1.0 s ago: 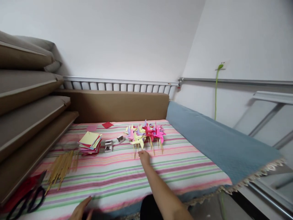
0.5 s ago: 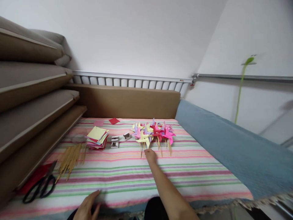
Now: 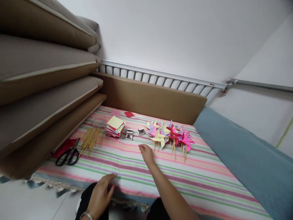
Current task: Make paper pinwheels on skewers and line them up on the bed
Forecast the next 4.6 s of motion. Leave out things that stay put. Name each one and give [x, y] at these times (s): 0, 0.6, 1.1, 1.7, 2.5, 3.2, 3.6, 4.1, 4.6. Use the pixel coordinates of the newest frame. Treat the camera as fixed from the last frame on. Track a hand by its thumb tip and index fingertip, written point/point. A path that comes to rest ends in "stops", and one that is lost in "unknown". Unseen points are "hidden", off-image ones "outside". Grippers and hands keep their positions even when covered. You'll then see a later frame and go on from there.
pale yellow paper square: [115, 122] [115, 122] [114, 123] [113, 123] [117, 124] [132, 153] [134, 134] [136, 135] [137, 135]
left hand: [112, 184]/[116, 175] [112, 184]/[115, 175] [112, 184]/[115, 176] [112, 184]/[115, 176] [115, 170]/[117, 165] [124, 152]/[131, 146] [133, 135]/[133, 131] [135, 135]/[136, 133] [134, 139]/[137, 132]
right hand: [140, 147]/[138, 147] [119, 127]/[118, 124] [116, 128]/[117, 124] [116, 127]/[117, 125] [126, 122]/[124, 121] [141, 166]/[136, 162] [142, 143]/[139, 139] [137, 138]/[137, 136] [142, 139]/[140, 131]

